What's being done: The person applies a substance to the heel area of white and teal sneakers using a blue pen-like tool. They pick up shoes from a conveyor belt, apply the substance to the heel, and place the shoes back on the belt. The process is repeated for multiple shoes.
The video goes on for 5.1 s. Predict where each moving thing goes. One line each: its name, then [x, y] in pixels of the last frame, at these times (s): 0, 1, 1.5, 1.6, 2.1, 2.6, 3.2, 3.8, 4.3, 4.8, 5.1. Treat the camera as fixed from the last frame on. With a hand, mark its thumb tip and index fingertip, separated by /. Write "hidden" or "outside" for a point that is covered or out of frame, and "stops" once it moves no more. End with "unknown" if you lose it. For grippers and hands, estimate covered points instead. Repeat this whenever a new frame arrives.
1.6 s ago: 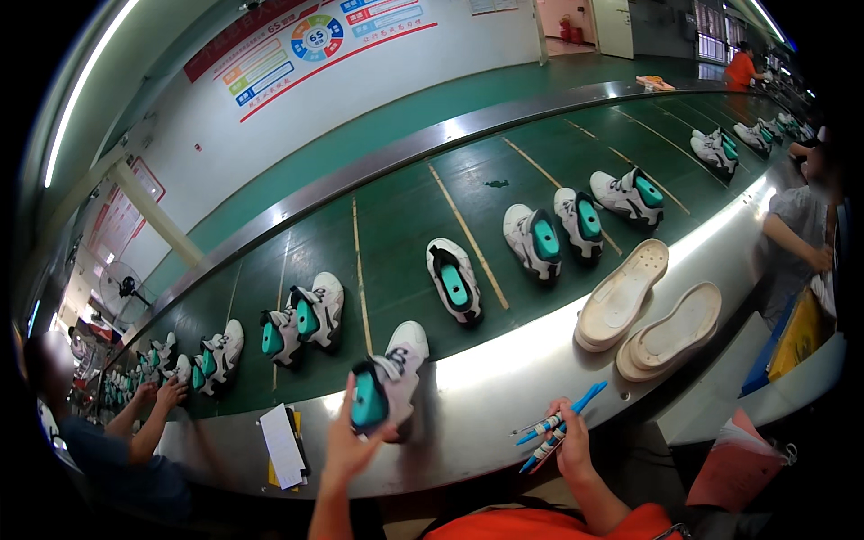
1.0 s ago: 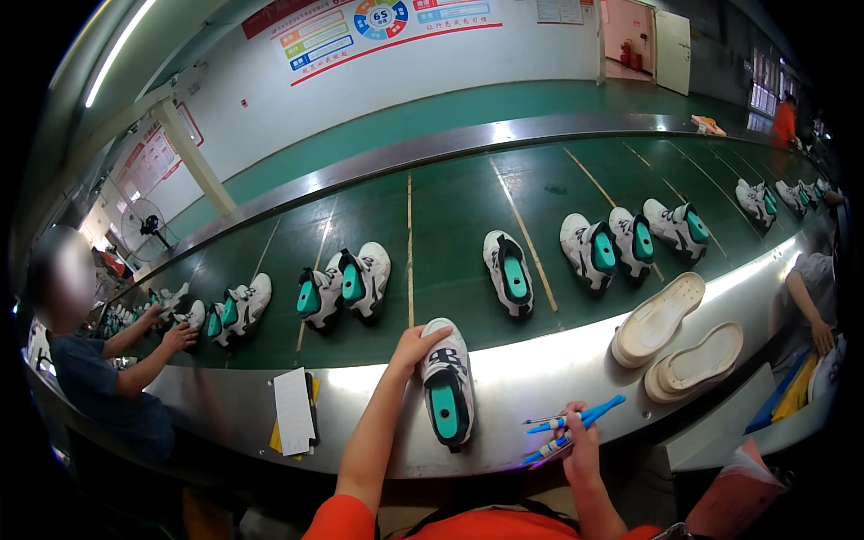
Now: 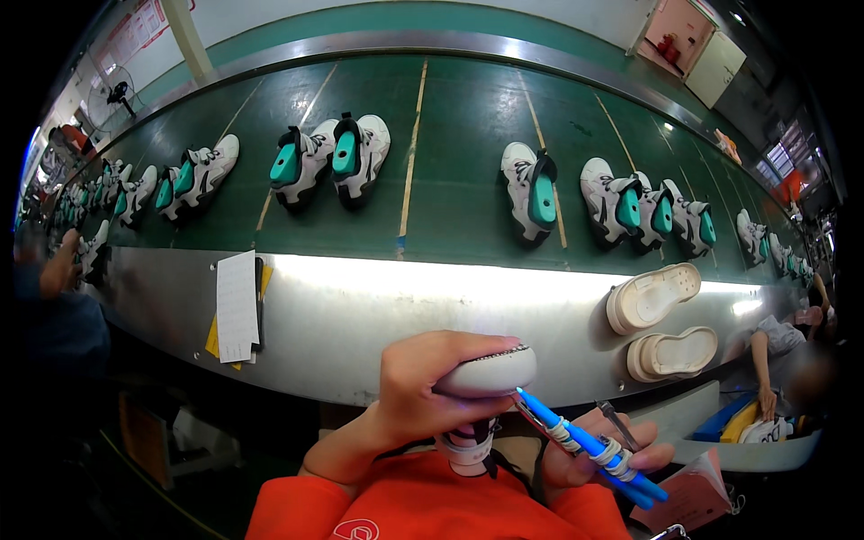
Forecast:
bundle of blue pen-like tools: [591, 447] [638, 423] [562, 405] [551, 402] [552, 412] [555, 497] [521, 503] [510, 489] [519, 324] [588, 346] [541, 387]
white and teal sneaker: [477, 398] [451, 363] [418, 354] [417, 353] [412, 370] [420, 377] [413, 377] [413, 360] [414, 298] [381, 324] [396, 368]
left hand: [507, 393]/[507, 346] [484, 329]/[468, 279] [420, 369]/[392, 288] [423, 457]/[418, 409] [417, 438]/[416, 409] [432, 455]/[433, 375] [423, 452]/[421, 369] [414, 437]/[413, 335] [419, 370]/[398, 216] [386, 407]/[359, 274] [389, 438]/[391, 460]
right hand: [575, 471]/[631, 449] [643, 410]/[672, 408] [570, 384]/[567, 377] [569, 379]/[553, 377] [582, 386]/[561, 387] [560, 507]/[562, 473] [521, 526]/[533, 472] [502, 510]/[515, 468] [439, 312]/[454, 302] [610, 322]/[592, 319] [558, 368]/[544, 371]

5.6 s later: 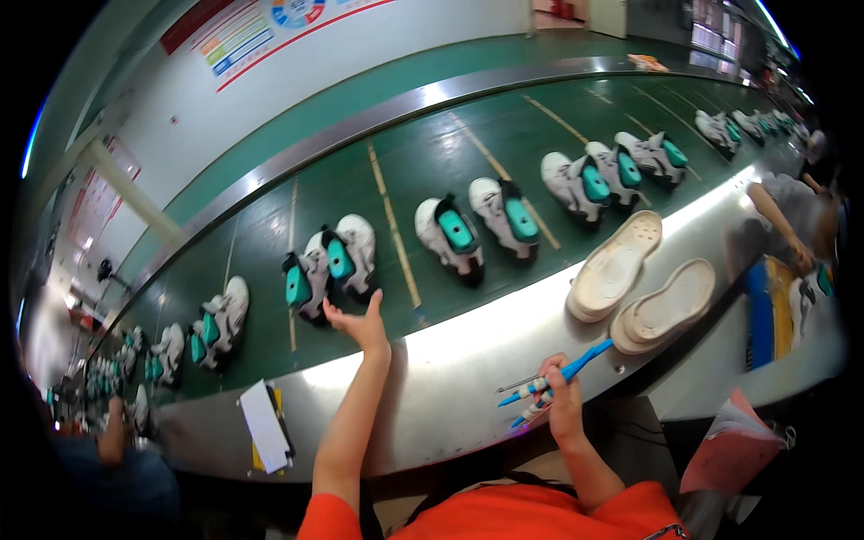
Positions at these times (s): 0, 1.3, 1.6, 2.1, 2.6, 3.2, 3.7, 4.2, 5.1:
bundle of blue pen-like tools: [551, 382] [537, 391] [552, 407] [498, 481] [491, 482] [543, 447] [508, 435] [495, 474] [389, 536]
white and teal sneaker: [351, 256] [413, 380] [397, 410] [393, 472] [394, 468] [382, 410] [382, 436] [356, 441] [344, 444]
left hand: [384, 290]/[334, 290] [395, 330]/[379, 329] [391, 360]/[366, 343] [422, 448]/[393, 415] [421, 447]/[389, 413] [379, 364]/[350, 343] [387, 466]/[345, 434] [380, 490]/[337, 457] [356, 495]/[306, 434]
right hand: [553, 367]/[545, 374] [527, 390]/[541, 375] [540, 404]/[562, 379] [494, 494]/[550, 467] [484, 482]/[533, 464] [535, 443]/[584, 416] [523, 402]/[509, 410] [489, 472]/[502, 459] outside/[403, 520]

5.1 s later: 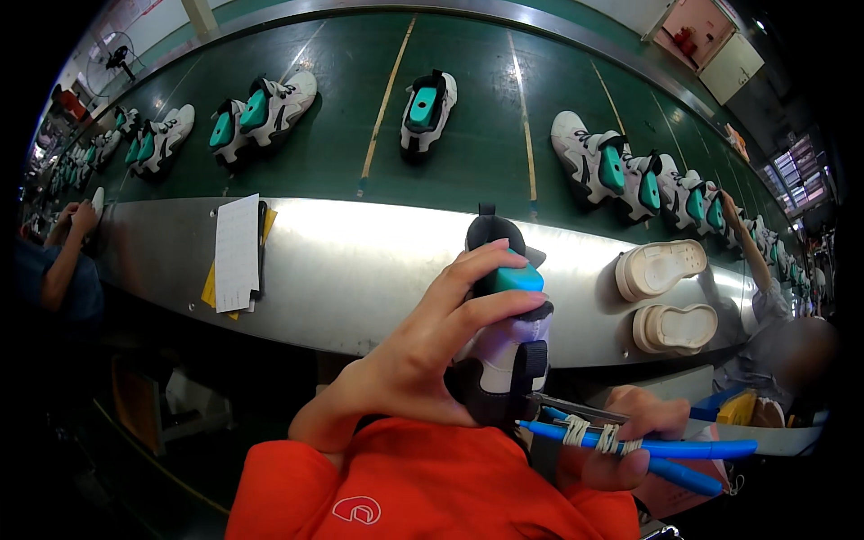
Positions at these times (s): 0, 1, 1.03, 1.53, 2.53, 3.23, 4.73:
bundle of blue pen-like tools: [629, 445] [672, 305] [673, 302] [579, 346] [560, 354] [537, 360] [520, 421]
white and teal sneaker: [506, 324] [477, 256] [476, 256] [446, 353] [490, 123] stops
white and teal sneaker: [428, 115] [428, 115] [428, 115] [428, 115] [400, 156] [402, 247] [412, 348]
left hand: [507, 398]/[545, 300] [492, 331]/[486, 179] [490, 331]/[484, 179] [429, 405]/[448, 441] [394, 190]/[377, 152] [381, 159]/[382, 166] [435, 341]/[434, 280]
right hand: [641, 469]/[620, 428] [610, 302]/[616, 278] [637, 292]/[636, 271] [598, 327]/[586, 330] [570, 339]/[557, 343] [511, 353]/[540, 340] [516, 449]/[571, 439]

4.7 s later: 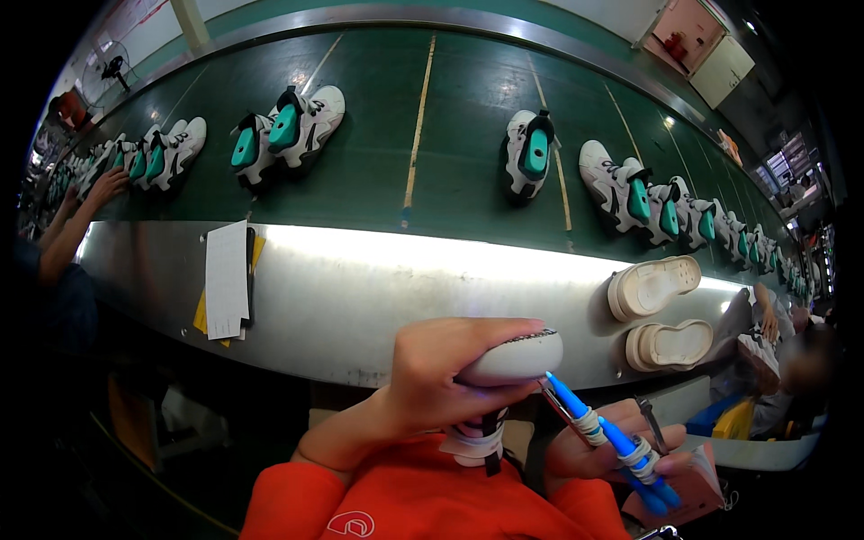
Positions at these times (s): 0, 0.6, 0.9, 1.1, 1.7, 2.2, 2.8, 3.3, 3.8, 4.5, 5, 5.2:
bundle of blue pen-like tools: [612, 443] [640, 398] [573, 392] [565, 389] [602, 461] [554, 504] [529, 500] [605, 389] [606, 291] [557, 388] [522, 403] [502, 405]
white and teal sneaker: [495, 389] [445, 310] [430, 346] [430, 346] [428, 365] [419, 356] [415, 351] [429, 304] [414, 252] [414, 308] [469, 142] [469, 142]
left hand: [526, 383]/[536, 330] [468, 255]/[446, 224] [430, 282]/[403, 235] [415, 435]/[410, 384] [442, 433]/[439, 370] [425, 432]/[432, 343] [416, 430]/[420, 345] [435, 379]/[428, 234] [420, 340]/[404, 183] [389, 380]/[404, 396] [415, 371]/[440, 351] [387, 497]/[401, 509]
right hand: [617, 465]/[648, 450] [629, 393]/[664, 376] [593, 370]/[581, 368] [594, 364]/[571, 370] [614, 464]/[599, 441] [545, 533]/[545, 481] [531, 523]/[516, 480] [511, 365]/[519, 357] [557, 266]/[547, 266] [578, 372]/[562, 375] [538, 385]/[522, 389] [526, 385]/[510, 389]

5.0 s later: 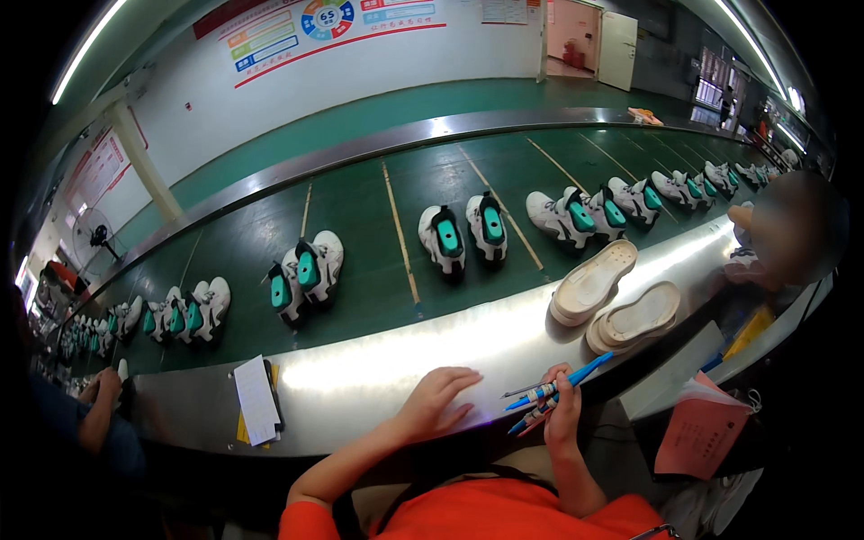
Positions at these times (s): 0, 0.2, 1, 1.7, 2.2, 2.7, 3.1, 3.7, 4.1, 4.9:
bundle of blue pen-like tools: [553, 391] [540, 399] [541, 423] [534, 427] [514, 397] [502, 397] [450, 351] [435, 347] [420, 343] [407, 336]
left hand: [468, 404]/[479, 379] [476, 465]/[486, 458] [394, 496]/[383, 488] outside [444, 481]/[444, 476] [449, 461]/[443, 459] [446, 462]/[440, 459] [397, 466]/[393, 464] [374, 468]/[372, 464] [334, 314]/[317, 301]
right hand: [558, 373]/[549, 383] [549, 376]/[540, 386] [546, 400]/[540, 409] [545, 401]/[535, 411] [523, 370]/[512, 383] [510, 366]/[501, 377] [452, 330]/[450, 346] [437, 330]/[432, 350] [418, 321]/[414, 336] [404, 314]/[400, 327]

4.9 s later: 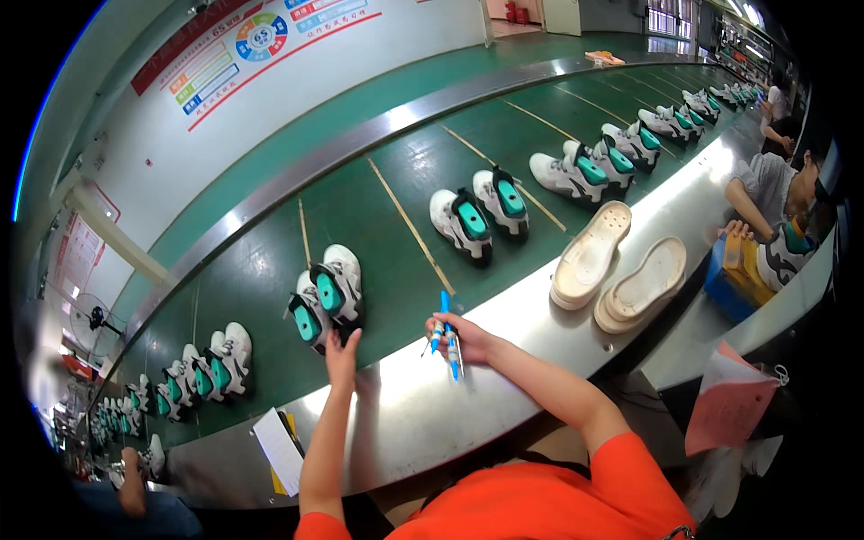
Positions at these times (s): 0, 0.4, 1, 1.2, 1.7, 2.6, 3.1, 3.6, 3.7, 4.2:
bundle of blue pen-like tools: [445, 336] [443, 336] [466, 320] [493, 326] [509, 405] [448, 447] [483, 419] [495, 417] [490, 418] [471, 420]
white and teal sneaker: [339, 288] [336, 284] [405, 405] [411, 402] [393, 441] [390, 443] [369, 424] [390, 450] stops
left hand: [360, 333]/[337, 323] [352, 306]/[327, 304] [427, 462]/[367, 422] [382, 380]/[365, 363] [395, 416]/[374, 386] [394, 427]/[367, 396] [368, 386]/[347, 362] [387, 453]/[354, 418] [407, 498]/[407, 495] [404, 493]/[362, 472]
right hand: [436, 314]/[435, 329] [434, 312]/[434, 327] [469, 297]/[463, 305] [481, 324]/[485, 305] [506, 403]/[538, 377] [443, 465]/[490, 439] [469, 406]/[513, 387] [499, 383]/[493, 390] [494, 384]/[488, 393] [475, 397]/[475, 402]

